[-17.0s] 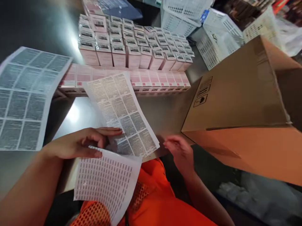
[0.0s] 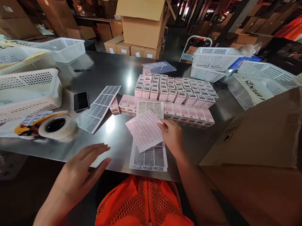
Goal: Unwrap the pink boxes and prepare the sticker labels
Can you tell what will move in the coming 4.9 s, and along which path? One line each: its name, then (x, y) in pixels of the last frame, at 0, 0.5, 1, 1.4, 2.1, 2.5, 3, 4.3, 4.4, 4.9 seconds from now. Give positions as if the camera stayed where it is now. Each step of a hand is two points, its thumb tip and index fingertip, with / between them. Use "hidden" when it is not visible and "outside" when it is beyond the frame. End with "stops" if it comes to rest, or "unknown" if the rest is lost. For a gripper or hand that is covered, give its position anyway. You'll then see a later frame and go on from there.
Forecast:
white sheet of small stickers: (145, 130) (86, 187) (101, 176) (109, 170) (115, 164) (120, 164) (129, 171) (132, 172) stops
stack of large grey label sheets: (149, 149) (149, 149) (149, 149) (149, 149) (149, 149) (149, 149) (149, 149) (147, 128) stops
left hand: (108, 161)/(110, 149) (97, 156)/(100, 157) (112, 155)/(114, 158) (118, 151)/(119, 155) (122, 149)/(123, 155) (124, 148)/(124, 154) (126, 162)/(128, 164) stops
right hand: (158, 124)/(157, 124) (107, 165)/(107, 168) (120, 159)/(115, 158) (126, 156)/(122, 158) (127, 156)/(126, 151) (130, 158)/(127, 153) (142, 140)/(151, 136) (151, 139)/(152, 143) (150, 140)/(151, 145) (150, 142)/(150, 145)

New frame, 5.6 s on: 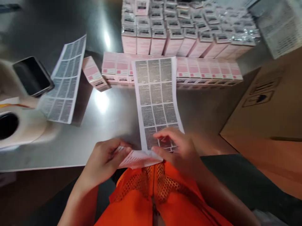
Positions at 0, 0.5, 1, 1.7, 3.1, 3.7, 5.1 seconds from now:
white sheet of small stickers: (139, 159) (133, 168) (135, 171) (139, 167) (146, 163) (147, 170) (144, 177)
left hand: (130, 149)/(131, 154) (125, 156)/(123, 166) (132, 155)/(126, 170) (136, 151)/(132, 165) (139, 154)/(140, 157) (141, 158)/(141, 162) (143, 160)/(141, 164)
right hand: (155, 142)/(156, 135) (140, 163)/(136, 159) (145, 158)/(142, 163) (148, 154)/(147, 153) (174, 120)/(186, 115) (178, 131)/(183, 128) (161, 150)/(168, 155)

